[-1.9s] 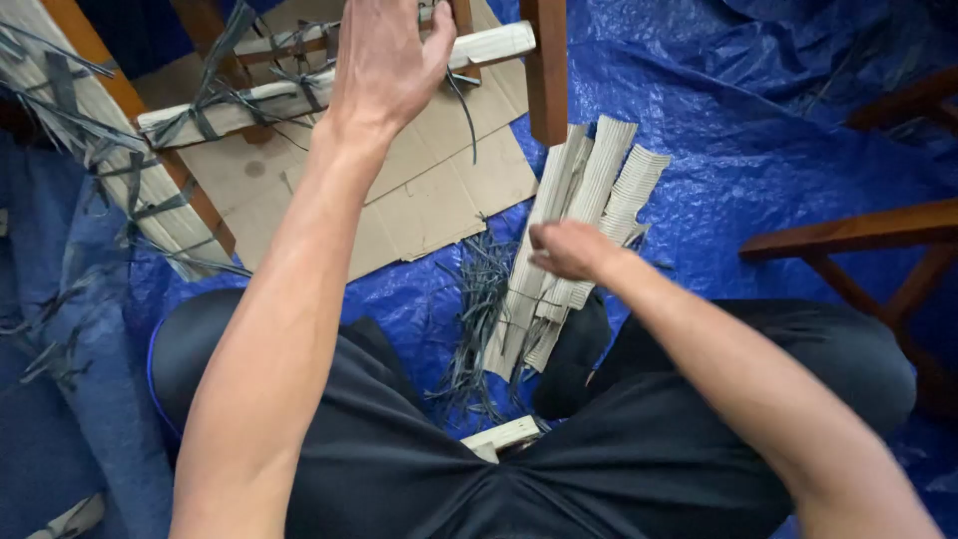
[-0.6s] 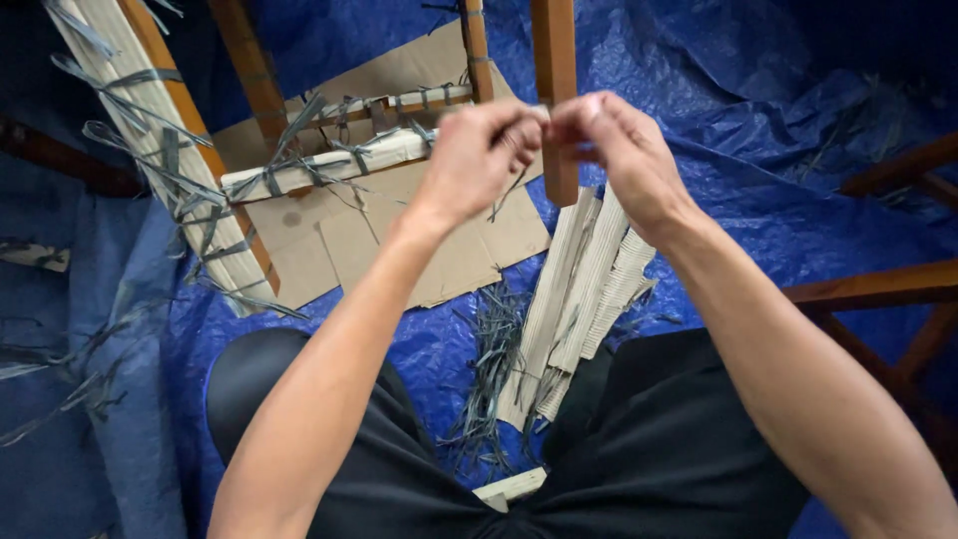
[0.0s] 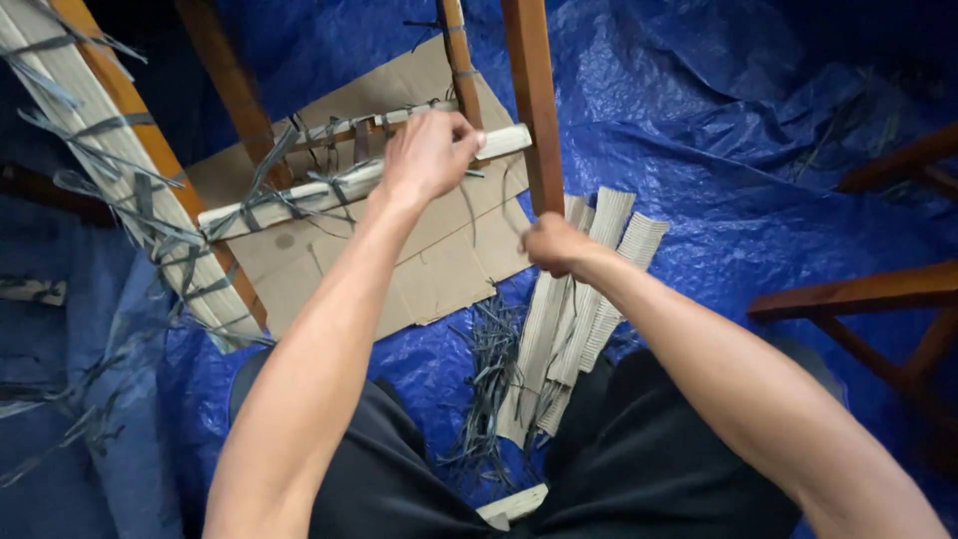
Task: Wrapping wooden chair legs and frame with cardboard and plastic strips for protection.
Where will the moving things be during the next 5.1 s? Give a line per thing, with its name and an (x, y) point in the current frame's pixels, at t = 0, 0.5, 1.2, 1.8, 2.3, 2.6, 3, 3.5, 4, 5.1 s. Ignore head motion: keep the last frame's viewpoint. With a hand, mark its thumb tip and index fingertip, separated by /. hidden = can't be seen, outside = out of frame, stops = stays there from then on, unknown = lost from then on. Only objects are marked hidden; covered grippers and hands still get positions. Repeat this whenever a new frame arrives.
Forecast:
grey plastic tie strip: (516, 228) (510, 245) (514, 239) (502, 128) (499, 111) (514, 118) (504, 153) (501, 150) (499, 139) (501, 132)
left hand: (481, 139)/(471, 138) (495, 159)/(475, 154) (490, 131)/(485, 126) (497, 139)/(487, 132) (501, 148)/(500, 145) (485, 131)/(490, 120) (498, 115)/(484, 113) (493, 102)/(483, 110) (497, 98)/(487, 105) (484, 126)/(503, 102)
right hand: (526, 230)/(520, 244) (492, 173)/(480, 179) (504, 172)/(491, 179) (516, 119)/(509, 141) (502, 67)/(496, 94) (548, 60)/(532, 94) (504, 198)/(500, 171) (498, 185)/(496, 200) (528, 142)/(532, 146) (501, 122)/(506, 126)

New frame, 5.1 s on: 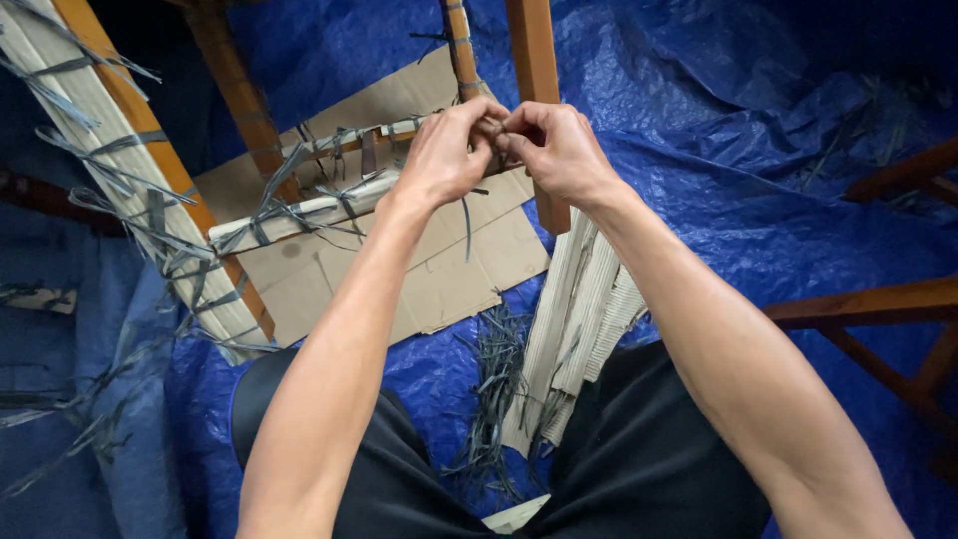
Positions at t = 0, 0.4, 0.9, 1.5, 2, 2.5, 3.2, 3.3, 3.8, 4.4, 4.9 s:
left hand: (482, 140)/(501, 115) (490, 130)/(503, 127) (487, 132)/(499, 125) (466, 111)/(465, 113) (469, 119)/(469, 120) (487, 140)/(481, 139) (470, 124)/(472, 119) (473, 132)/(473, 133) (486, 136)/(478, 134) (494, 136)/(488, 138) (490, 134)/(487, 136)
right hand: (500, 136)/(504, 138) (510, 138)/(511, 134) (507, 142)/(508, 134) (509, 158)/(522, 158) (515, 128)/(520, 133) (504, 124)/(509, 126) (524, 148)/(519, 139) (519, 152)/(517, 140) (515, 161)/(504, 149) (508, 170)/(492, 159) (503, 173)/(492, 164)

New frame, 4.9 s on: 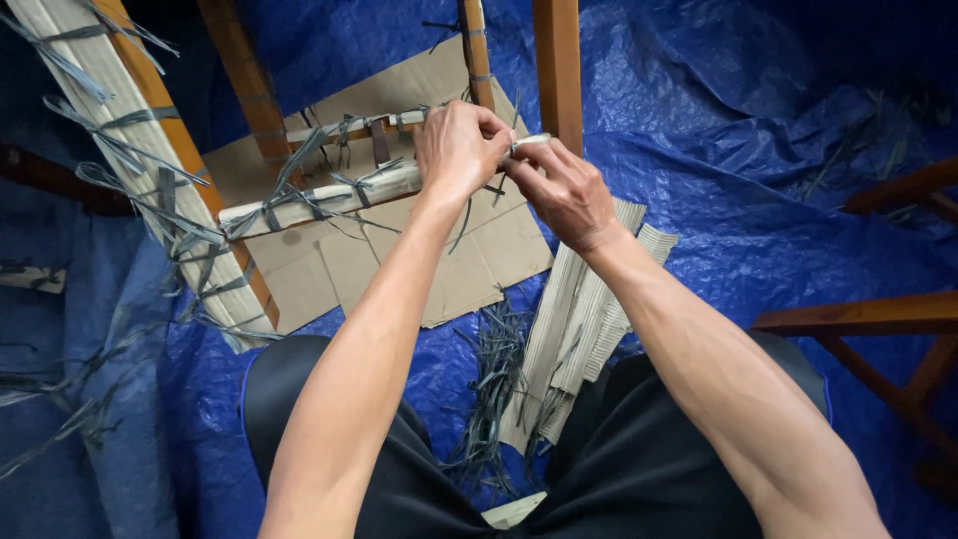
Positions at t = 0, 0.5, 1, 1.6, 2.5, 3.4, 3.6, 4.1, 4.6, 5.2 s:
right hand: (519, 173)/(509, 162) (511, 175)/(504, 162) (521, 157)/(523, 150) (533, 130)/(540, 130) (522, 136)/(520, 145) (520, 133)/(520, 146) (520, 135)/(520, 145) (517, 136)/(516, 150) (519, 134)/(520, 150) (536, 145)/(546, 149)

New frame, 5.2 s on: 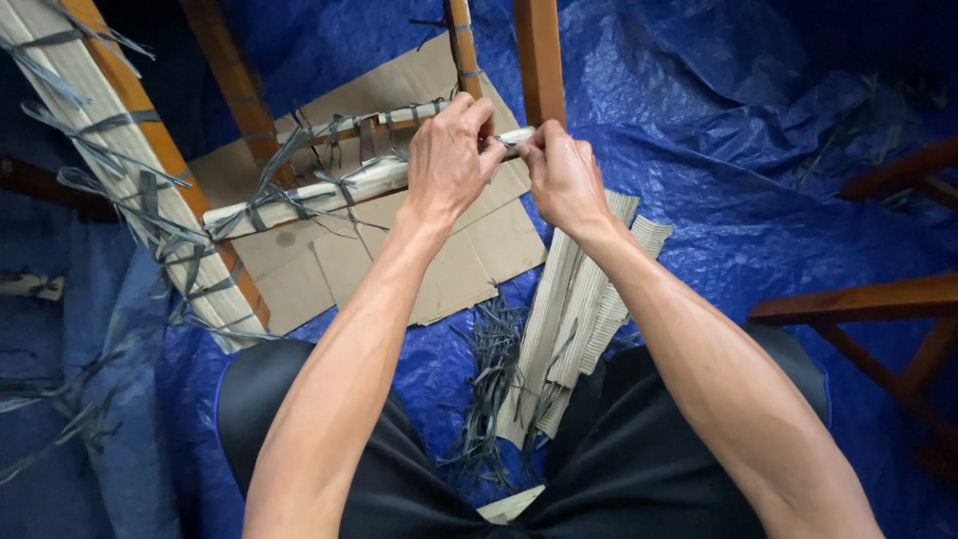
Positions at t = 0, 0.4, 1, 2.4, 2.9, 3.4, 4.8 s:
grey plastic tie strip: hidden hidden hidden hidden (580, 313) (459, 318) (445, 328)
long corrugated cardboard strip: (582, 299) (582, 299) (582, 299) (587, 289) (597, 274) stops
left hand: (491, 135)/(483, 134) (493, 150)/(493, 123) (375, 203)/(373, 173) (451, 324)/(457, 336) (450, 319)/(455, 322) (442, 323)/(445, 326) (454, 334)/(456, 331)
right hand: (525, 145)/(535, 149) (542, 125)/(552, 127) (660, 152)/(667, 152) (600, 330)/(605, 331) (552, 317)/(557, 318) (481, 318)/(476, 326) (470, 326)/(473, 319)

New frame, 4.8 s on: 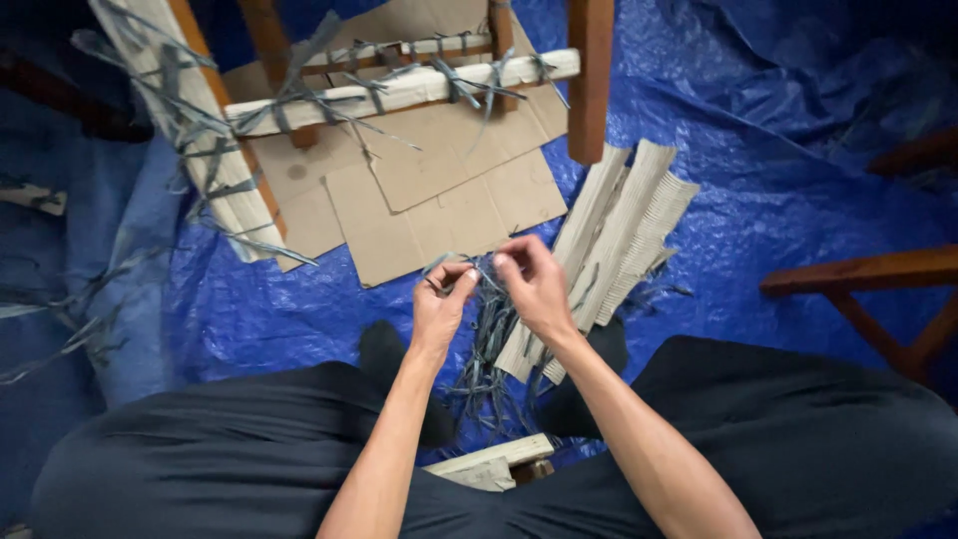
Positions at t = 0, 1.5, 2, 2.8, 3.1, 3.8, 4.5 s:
grey plastic tie strip: (467, 265) (437, 246) (436, 247) (436, 249) (438, 252) (443, 244) (449, 249)
left hand: (474, 274)/(475, 272) (450, 275)/(453, 282) (449, 279)/(450, 287) (448, 276)/(450, 285) (454, 280)/(454, 288) (457, 273)/(457, 285) (464, 276)/(464, 287)
right hand: (493, 262)/(495, 256) (468, 266)/(471, 268) (463, 288)/(462, 275) (478, 270)/(482, 262) (465, 291)/(465, 277) (474, 268)/(470, 255) (482, 262)/(482, 267)

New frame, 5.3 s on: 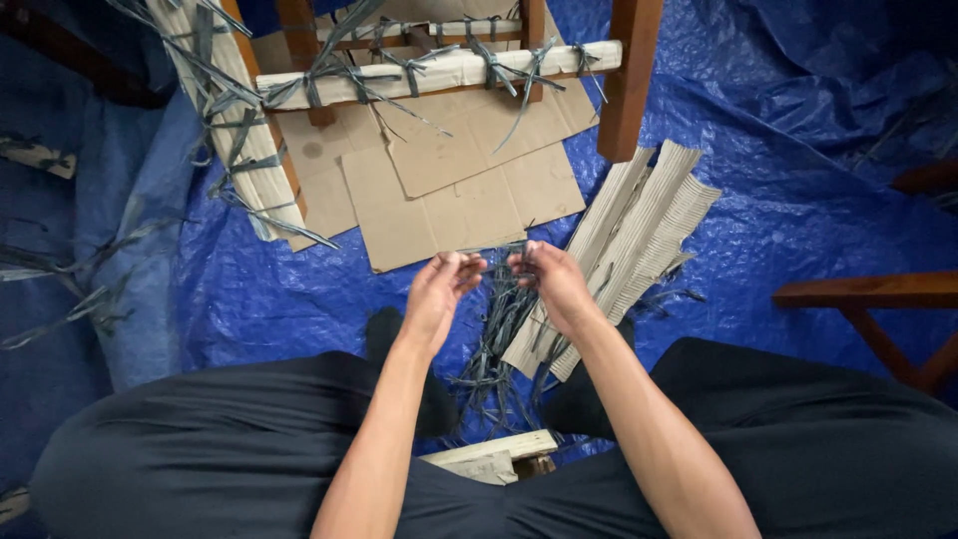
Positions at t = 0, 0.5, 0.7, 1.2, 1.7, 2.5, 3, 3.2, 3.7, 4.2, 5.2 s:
grey plastic tie strip: (491, 249) (515, 255) (538, 260) (507, 270) (671, 277) (649, 292) (658, 249) (650, 231) (755, 43) (683, 177) (653, 92)
long corrugated cardboard strip: (630, 240) (630, 240) (630, 240) (630, 240) (630, 240) (630, 240) (635, 255) (642, 239) (729, 64) (667, 50) (621, 5)
short corrugated cardboard strip: (666, 240) (666, 240) (666, 240) (666, 240) (666, 240) (712, 261) (702, 251) stops
left hand: (452, 254)/(466, 258) (451, 267)/(454, 282) (456, 265)/(463, 270) (489, 261)/(494, 267) (471, 257)/(475, 261) (541, 351)/(544, 350) (709, 129)/(710, 120) (690, 171)/(685, 166) (635, 94)/(632, 75) outside outside
right hand: (529, 244)/(518, 256) (590, 243)/(582, 254) (614, 256)/(606, 263) (519, 274)/(530, 257) (655, 281)/(651, 287) (650, 282)/(654, 287) (652, 245)/(658, 255) (663, 231)/(665, 233) (751, 34)/(739, 42) (662, 59)/(640, 72) (633, 92)/(642, 83)

